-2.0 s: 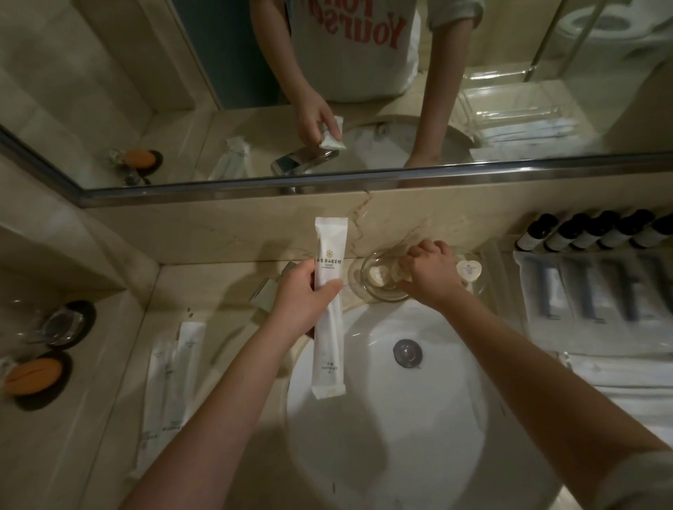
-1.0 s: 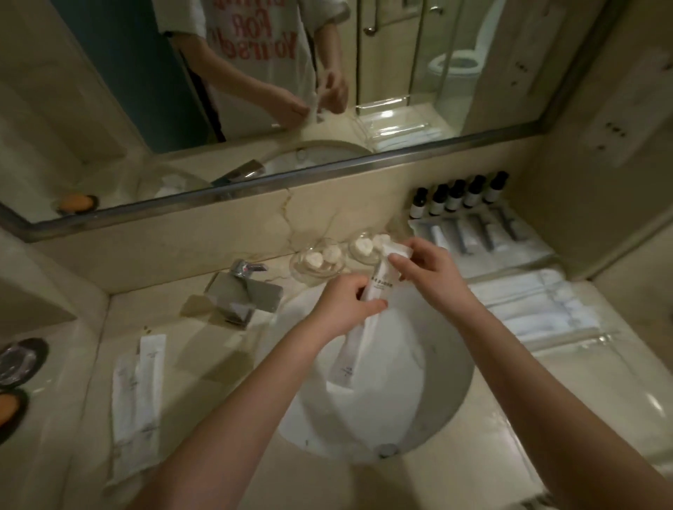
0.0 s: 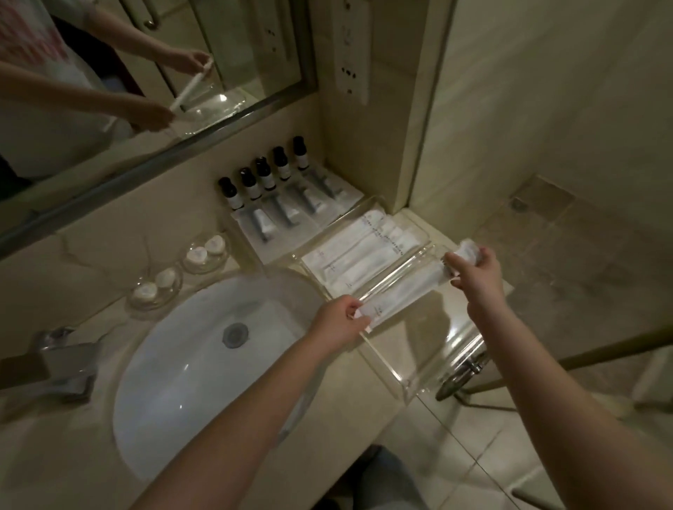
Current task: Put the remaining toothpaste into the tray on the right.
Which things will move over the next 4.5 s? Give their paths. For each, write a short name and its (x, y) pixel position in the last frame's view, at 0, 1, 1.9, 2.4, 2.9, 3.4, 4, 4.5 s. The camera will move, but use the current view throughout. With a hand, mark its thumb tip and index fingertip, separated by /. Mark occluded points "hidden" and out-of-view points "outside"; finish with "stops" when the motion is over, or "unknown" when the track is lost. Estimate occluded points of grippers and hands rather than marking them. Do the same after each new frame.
long white toiletry packet: (414, 286) (403, 297) (396, 299) stops
long white toiletry packet: outside outside outside outside outside outside (49, 408) (327, 300)
long white toiletry packet: outside outside outside outside outside outside (47, 421) (259, 309)
left hand: (367, 318)/(362, 307) (384, 335)/(386, 314) outside/(47, 501) outside outside outside (37, 462)/(43, 467) (250, 338)/(249, 339)
right hand: (446, 253)/(462, 248) (423, 287)/(437, 273) (110, 466)/(94, 426) outside outside outside (126, 391)/(126, 401) (362, 317)/(357, 321)

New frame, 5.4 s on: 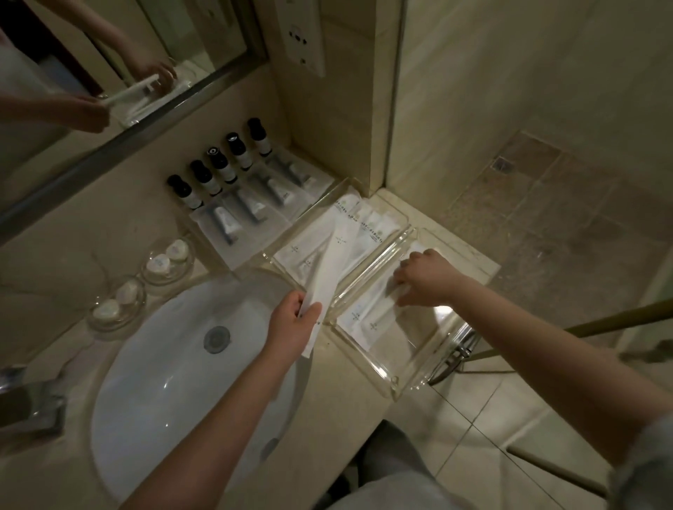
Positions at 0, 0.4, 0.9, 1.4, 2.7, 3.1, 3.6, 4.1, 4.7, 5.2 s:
long white toiletry packet: (327, 282) (370, 272) (387, 263) (363, 277) (415, 309) (413, 309) (407, 311) stops
long white toiletry packet: outside outside outside outside outside outside outside outside outside (180, 400)
left hand: (318, 304)/(312, 310) (352, 295)/(351, 295) (327, 268)/(333, 279) (367, 241)/(371, 250) (392, 336)/(393, 302) (394, 333)/(393, 297) (204, 386)/(200, 364) outside outside (175, 449)/(170, 446)
right hand: (396, 296)/(397, 279) (400, 241)/(413, 225) (418, 262)/(420, 257) (401, 263)/(396, 250) (425, 300)/(443, 272) (417, 297)/(437, 275) (260, 371)/(256, 340) outside/(62, 501) outside (179, 349)/(180, 353)

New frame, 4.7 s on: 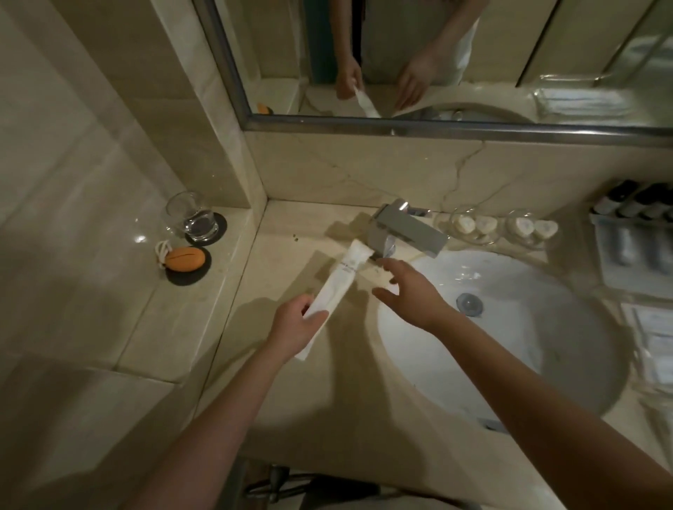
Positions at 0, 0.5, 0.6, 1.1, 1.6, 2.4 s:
long white toiletry packet: (332, 298) (609, 355) outside outside outside outside
left hand: (325, 312)/(316, 316) (528, 371)/(516, 363) (573, 381)/(561, 358) outside outside outside
right hand: (373, 289)/(377, 260) (621, 320)/(622, 324) outside outside outside outside

